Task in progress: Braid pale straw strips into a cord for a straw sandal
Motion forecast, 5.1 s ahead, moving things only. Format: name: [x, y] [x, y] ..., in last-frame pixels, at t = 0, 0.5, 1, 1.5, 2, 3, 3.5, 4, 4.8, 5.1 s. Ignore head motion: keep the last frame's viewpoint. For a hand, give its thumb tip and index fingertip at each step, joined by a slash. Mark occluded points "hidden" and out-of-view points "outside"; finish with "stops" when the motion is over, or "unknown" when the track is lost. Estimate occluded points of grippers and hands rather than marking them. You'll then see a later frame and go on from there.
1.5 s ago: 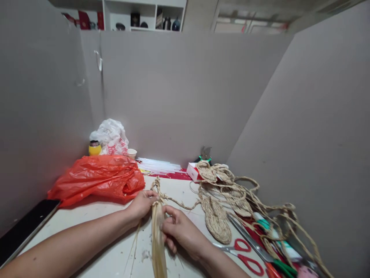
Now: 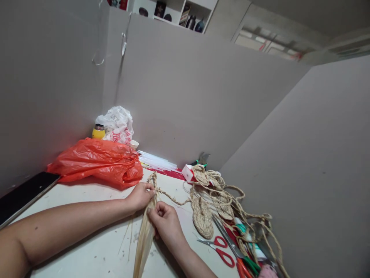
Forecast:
wide pale straw strip: [145, 236] [151, 236] [147, 245] [147, 242] [148, 240] [163, 226] [171, 219] [107, 185] stops
left hand: [155, 193]/[154, 195] [161, 188]/[155, 191] [159, 191]/[157, 195] [158, 188]/[156, 192] [159, 189]/[157, 194] [159, 187]/[154, 193] [158, 190]/[156, 194] [157, 183]/[156, 189] [159, 190]/[156, 192] [162, 191]/[158, 192]
right hand: [147, 208]/[156, 216] [163, 199]/[164, 208] [155, 206]/[157, 213] stops

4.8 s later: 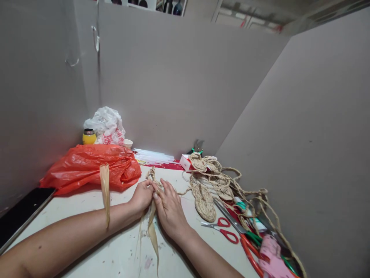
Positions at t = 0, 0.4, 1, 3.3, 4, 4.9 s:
braided straw cord with loose strands: [152, 178] [152, 178] [154, 179] [154, 182] [161, 181] [162, 183]
right hand: [157, 196]/[153, 183] [156, 195]/[155, 181] [156, 199]/[158, 203] [151, 163]/[149, 173] [170, 187]/[168, 191] [166, 190]/[165, 194]

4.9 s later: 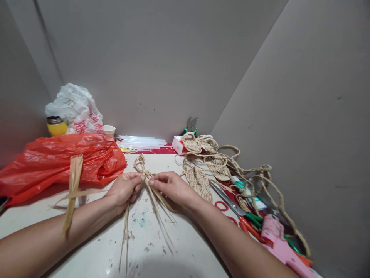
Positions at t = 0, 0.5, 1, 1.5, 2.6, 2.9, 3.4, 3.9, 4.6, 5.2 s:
braided straw cord with loose strands: [145, 175] [147, 174] [145, 173] [143, 171] [144, 173] [144, 174] [144, 175] [145, 176] [141, 178] [138, 179]
left hand: [149, 176]/[142, 182] [149, 178]/[146, 183] [150, 176]/[146, 186] [148, 172]/[144, 180] [146, 184]/[148, 190] [151, 191]/[153, 190] [146, 178]/[147, 180] [144, 183]/[144, 188] [147, 186]/[140, 192] [145, 185]/[139, 188]
right hand: [149, 183]/[150, 186] [151, 182]/[156, 188] [146, 183]/[146, 194] [148, 169]/[148, 172] [145, 182]/[146, 189] [143, 182]/[150, 192] [143, 183]/[147, 188] [143, 186]/[148, 193] [150, 187]/[153, 196] [139, 198]/[153, 214]

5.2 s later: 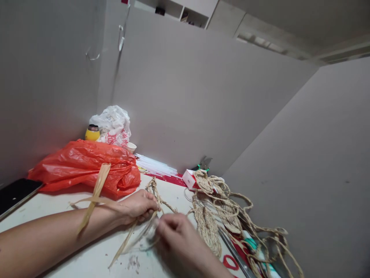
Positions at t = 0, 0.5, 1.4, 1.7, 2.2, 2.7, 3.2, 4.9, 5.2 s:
braided straw cord with loose strands: [157, 199] [158, 199] [157, 202] [162, 202] [160, 202] [158, 203] [159, 202] [159, 207] [159, 206]
left hand: [162, 207]/[155, 208] [161, 211]/[156, 212] [154, 239]/[158, 234] [161, 199]/[160, 205] [157, 208]/[158, 217] [158, 211]/[152, 214] [164, 212]/[156, 213] unknown
right hand: [157, 219]/[167, 240] [159, 205]/[165, 218] [158, 210]/[164, 220] [161, 208]/[164, 217] [159, 210]/[161, 219] [160, 214]/[164, 224] [151, 227]/[154, 243] [158, 211]/[166, 220] [158, 211]/[166, 222]

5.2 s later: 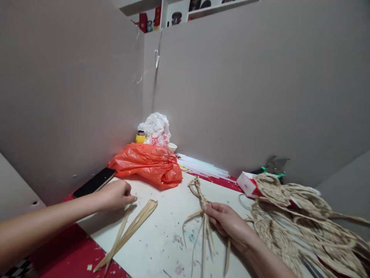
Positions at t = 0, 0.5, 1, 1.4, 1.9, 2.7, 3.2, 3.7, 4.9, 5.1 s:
narrow pale straw strip: [120, 234] [137, 215] [170, 219] [177, 227] [185, 230] hidden hidden hidden hidden hidden
left hand: [136, 198]/[127, 201] [152, 196]/[146, 194] [204, 208]/[199, 208] [206, 208]/[202, 203] [208, 205]/[208, 212] [206, 200]/[200, 206] [205, 201]/[199, 202] [203, 202]/[200, 208] [202, 210]/[200, 209] [204, 216]/[203, 210]
right hand: [201, 205]/[211, 217] [202, 203]/[211, 214] [205, 200]/[211, 210] [207, 199]/[213, 209] [207, 198]/[212, 207] [206, 197]/[210, 206] [203, 196]/[208, 207] [202, 199]/[210, 211] [203, 205]/[212, 216] [203, 208]/[211, 217]

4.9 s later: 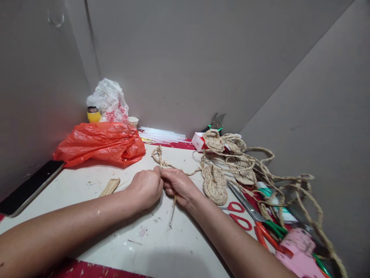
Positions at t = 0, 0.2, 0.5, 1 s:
left hand: [158, 178]/[158, 177] [161, 182]/[161, 176] [151, 169]/[154, 168] [165, 175]/[162, 181]

